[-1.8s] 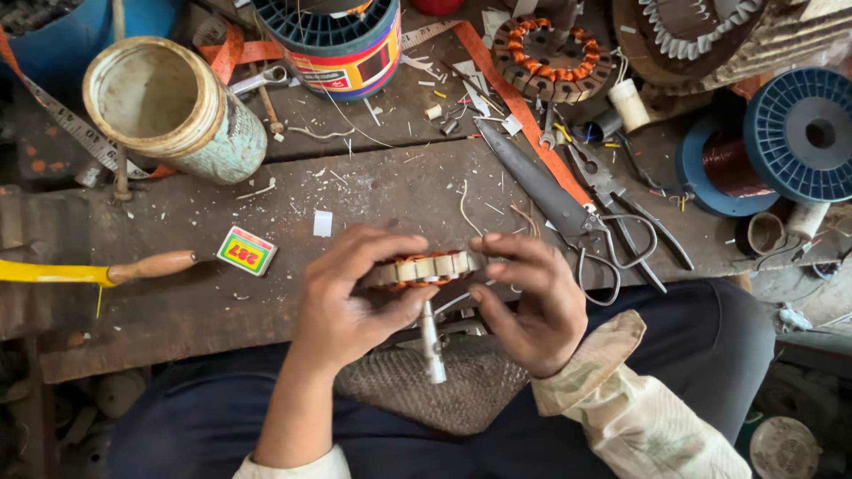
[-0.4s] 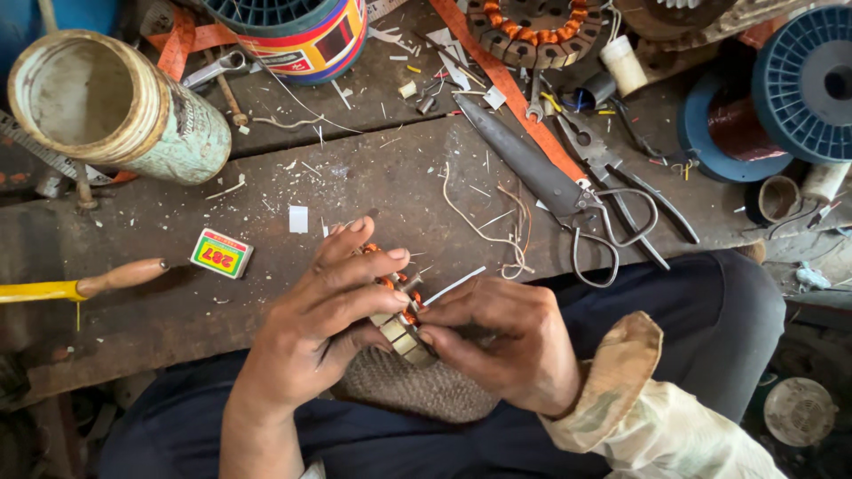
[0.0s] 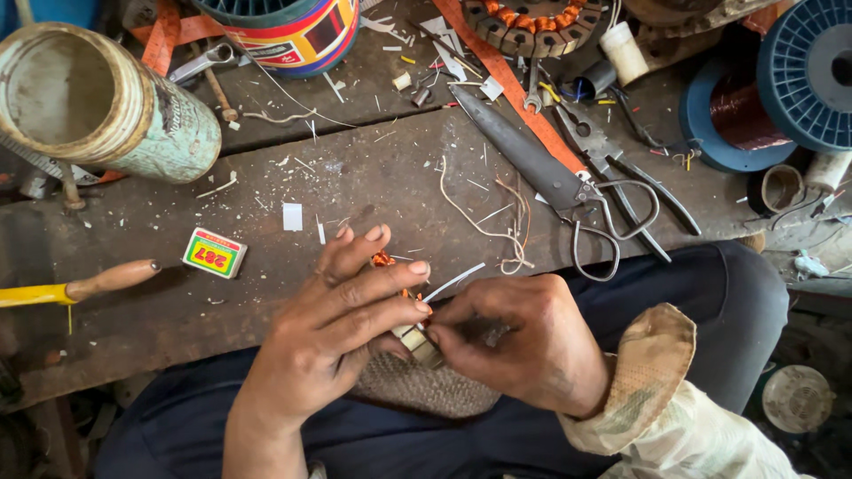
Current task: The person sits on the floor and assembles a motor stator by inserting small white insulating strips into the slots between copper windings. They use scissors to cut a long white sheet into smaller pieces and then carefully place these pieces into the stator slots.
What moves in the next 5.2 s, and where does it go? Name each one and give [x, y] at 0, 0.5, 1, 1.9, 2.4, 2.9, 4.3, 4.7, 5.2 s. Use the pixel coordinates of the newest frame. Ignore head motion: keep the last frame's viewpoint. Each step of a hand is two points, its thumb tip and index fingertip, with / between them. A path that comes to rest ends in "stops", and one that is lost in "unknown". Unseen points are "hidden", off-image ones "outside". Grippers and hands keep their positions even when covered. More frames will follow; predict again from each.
copper-wound stator with shaft: [403, 317] [406, 314] [394, 311] [392, 310] [392, 308] [407, 269] [427, 259] [425, 236] [424, 252]
left hand: [405, 339]/[421, 306] [407, 338]/[426, 307] [400, 343]/[408, 301] [397, 342]/[402, 298] [400, 346]/[401, 296] [428, 298]/[394, 239] [431, 278]/[438, 237] [423, 265]/[403, 250] [406, 267]/[399, 262]
right hand: [441, 339]/[444, 326] [448, 336]/[453, 328] [438, 334]/[433, 326] [431, 335]/[433, 327] [432, 332]/[431, 325] [460, 310]/[465, 251] [456, 289]/[459, 268] [451, 266]/[435, 248] [457, 275]/[441, 262]

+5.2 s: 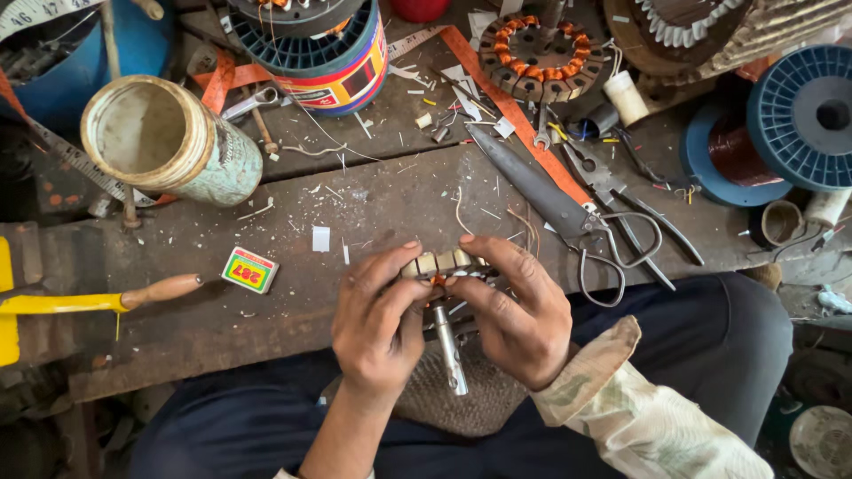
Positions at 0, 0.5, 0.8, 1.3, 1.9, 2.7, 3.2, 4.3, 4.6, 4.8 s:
copper-wound stator with shaft: [439, 270] [438, 249] [405, 254] [400, 250] [360, 274] stops
large metal scissors: [571, 218] [571, 218] [571, 218] [566, 219] [559, 224] [643, 224] [649, 251] [733, 234] stops
left hand: [424, 282]/[418, 275] [422, 263]/[405, 256] [380, 232]/[360, 222] [377, 226]/[353, 215] [324, 255]/[296, 256] [578, 307]/[573, 268] [556, 362]/[560, 346] outside outside [658, 276]/[692, 235]
right hand: [470, 290]/[456, 276] [471, 277]/[464, 252] [464, 269]/[466, 228] [574, 243]/[574, 231] [586, 271]/[589, 205] [650, 268]/[664, 210] [651, 280]/[666, 240] [547, 260]/[545, 233] [552, 253]/[553, 229] [561, 261]/[567, 228]

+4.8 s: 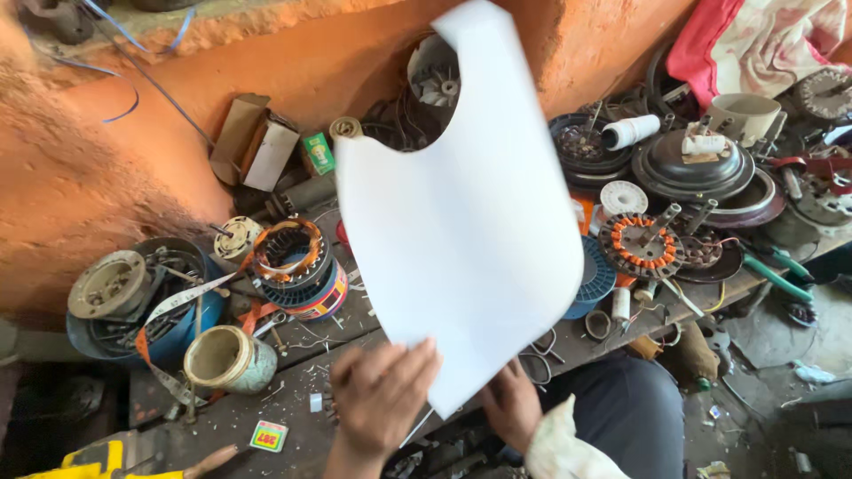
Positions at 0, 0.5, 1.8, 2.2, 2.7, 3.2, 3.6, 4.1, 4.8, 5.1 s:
large metal scissors: [530, 357] hidden [492, 333] [522, 373] [502, 461] [472, 404] [473, 405] [471, 399] [453, 371] [445, 361]
large white insulating sheet: [459, 233] [489, 298] [456, 180] [450, 188] [464, 203] [469, 202] [466, 203] [471, 204] [481, 204] [490, 204]
left hand: [433, 371]/[438, 353] [389, 420]/[394, 406] [406, 331]/[388, 300] [405, 339]/[384, 305] [413, 347]/[393, 312] [417, 356]/[396, 320] [419, 358]/[398, 322] [418, 360]/[398, 323] [422, 360]/[400, 324] [424, 363]/[402, 326]
right hand: [478, 380]/[477, 357] [482, 393]/[471, 390] [530, 370]/[519, 335] [551, 395]/[547, 350] outside/[499, 451] [478, 467]/[466, 403] [484, 465]/[471, 401] [482, 461]/[472, 403] [460, 425]/[451, 374] [448, 408]/[440, 363]

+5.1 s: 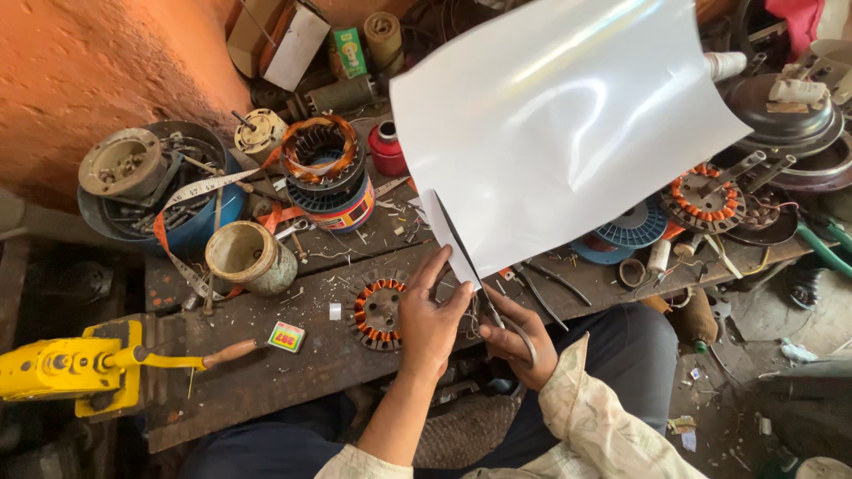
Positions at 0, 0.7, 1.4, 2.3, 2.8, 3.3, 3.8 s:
large metal scissors: [481, 290] [503, 329] [512, 333] [504, 308] [490, 286] [487, 268] [481, 263]
large white insulating sheet: [559, 126] [575, 197] [576, 181] [574, 180] [578, 172] [582, 158] [583, 161]
left hand: [471, 285]/[450, 247] [451, 249]/[433, 215] [457, 265]/[437, 227] [469, 271]/[435, 225] [470, 267]/[437, 222] [448, 233]/[420, 196] [449, 240]/[419, 201]
right hand: [486, 332]/[477, 291] [510, 362]/[494, 333] [516, 361]/[500, 344] [522, 332]/[493, 321] [496, 320]/[481, 294] [508, 303]/[478, 273] [487, 291]/[464, 258]

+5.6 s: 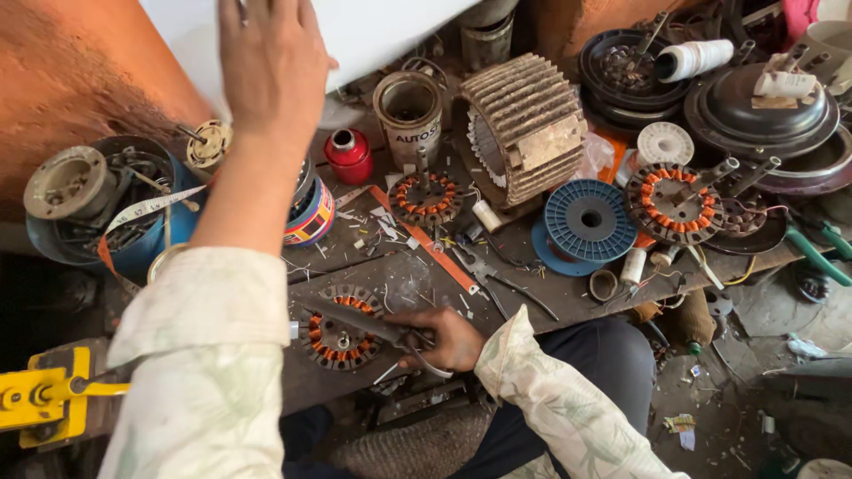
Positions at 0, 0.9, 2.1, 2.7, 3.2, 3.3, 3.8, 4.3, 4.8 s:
large metal scissors: [386, 330] [491, 281] [497, 268] stops
long white insulating strip: hidden [265, 478] [408, 326] [379, 308] stops
small white insulating square: hidden [452, 320] [452, 320] [449, 318] [449, 326] [449, 324] [433, 353] [424, 357] [424, 362]
right hand: [405, 370]/[387, 317] [497, 319]/[508, 287] [433, 378]/[433, 368] [436, 327]/[436, 315] [440, 334]/[443, 324] [442, 333]/[443, 322] [430, 356]/[429, 348] [420, 361]/[424, 348] [421, 366]/[421, 353]

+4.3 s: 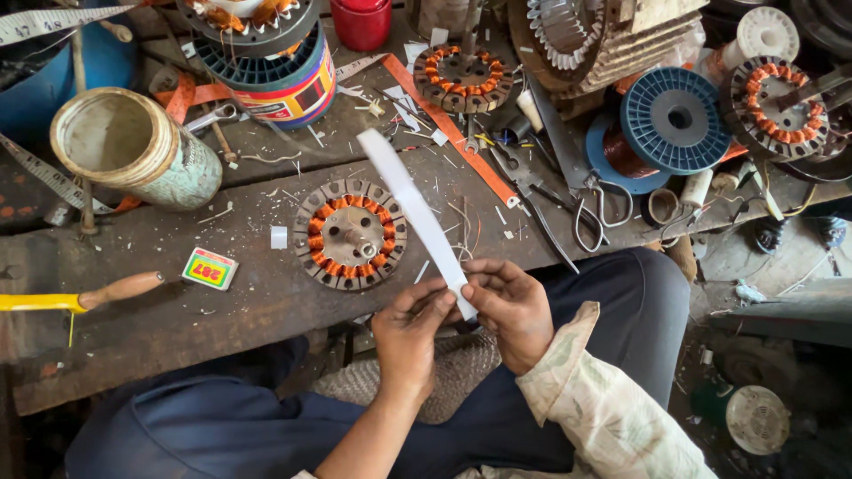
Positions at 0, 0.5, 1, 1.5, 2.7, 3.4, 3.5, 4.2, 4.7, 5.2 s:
large metal scissors: [579, 176] [579, 176] [579, 176] [579, 176] [588, 183] [506, 358] [505, 355] [504, 348] stops
long white insulating strip: [421, 221] [422, 221] [422, 219] [421, 223] [436, 143] [437, 209] stops
small white insulating square: [458, 286] [462, 291] [462, 291] hidden [485, 226] stops
left hand: [447, 297]/[446, 283] [450, 300]/[452, 288] [452, 301]/[452, 290] [449, 300]/[447, 291] [471, 219]/[447, 200] [469, 293]/[455, 251] [469, 294]/[455, 253] [466, 291]/[452, 251] [463, 289]/[448, 250] [469, 298]/[455, 256]
right hand: [469, 289]/[470, 274] [471, 294]/[468, 279] [472, 293]/[468, 278] [550, 236]/[553, 216] [588, 229]/[616, 181] [511, 424]/[481, 348] [503, 420]/[482, 345] [500, 408]/[483, 338] [499, 407]/[484, 338] [498, 401]/[483, 337]

